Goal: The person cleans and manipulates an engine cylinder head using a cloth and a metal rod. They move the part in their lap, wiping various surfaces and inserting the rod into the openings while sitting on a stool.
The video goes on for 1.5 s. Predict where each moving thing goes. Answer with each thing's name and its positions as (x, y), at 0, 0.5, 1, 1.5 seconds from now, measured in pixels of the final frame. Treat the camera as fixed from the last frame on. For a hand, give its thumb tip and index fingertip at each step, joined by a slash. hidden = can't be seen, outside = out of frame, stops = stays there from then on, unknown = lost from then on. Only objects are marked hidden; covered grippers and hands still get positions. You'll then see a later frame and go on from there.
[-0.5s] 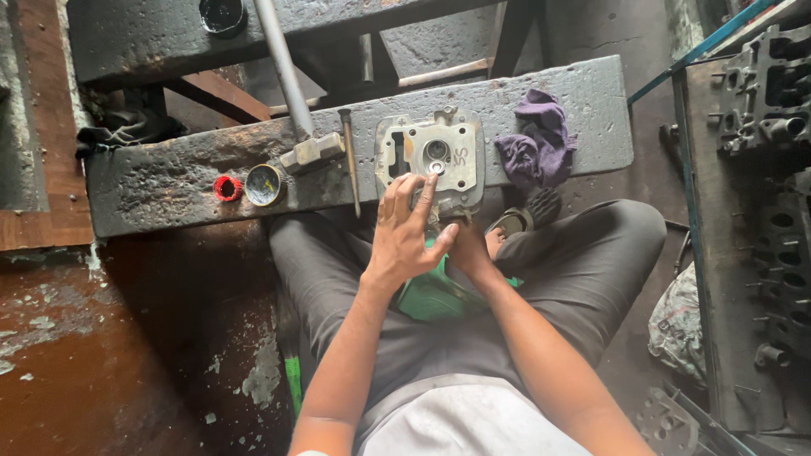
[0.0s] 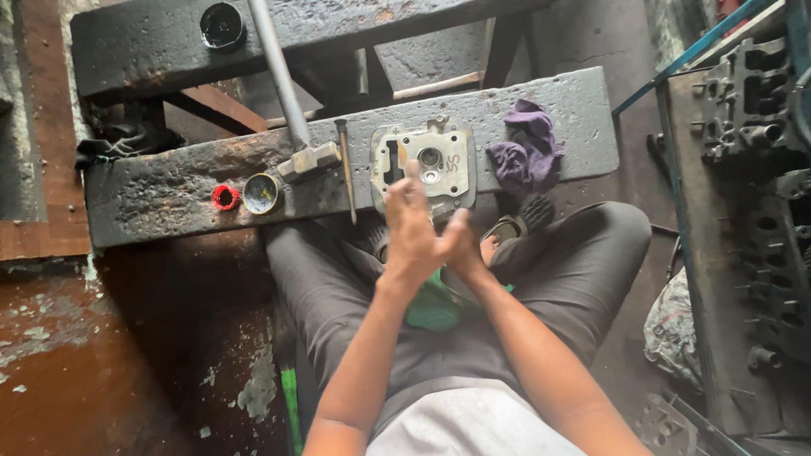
small round metal engine valve: (431, 176) (430, 167) (430, 163) (449, 166)
left hand: (468, 219)/(413, 162) (536, 157)/(533, 148) (414, 228)/(395, 223) (446, 222)/(445, 216)
right hand: (442, 224)/(439, 227) (451, 234)/(449, 228) (446, 232)/(449, 218) (452, 234)/(456, 230)

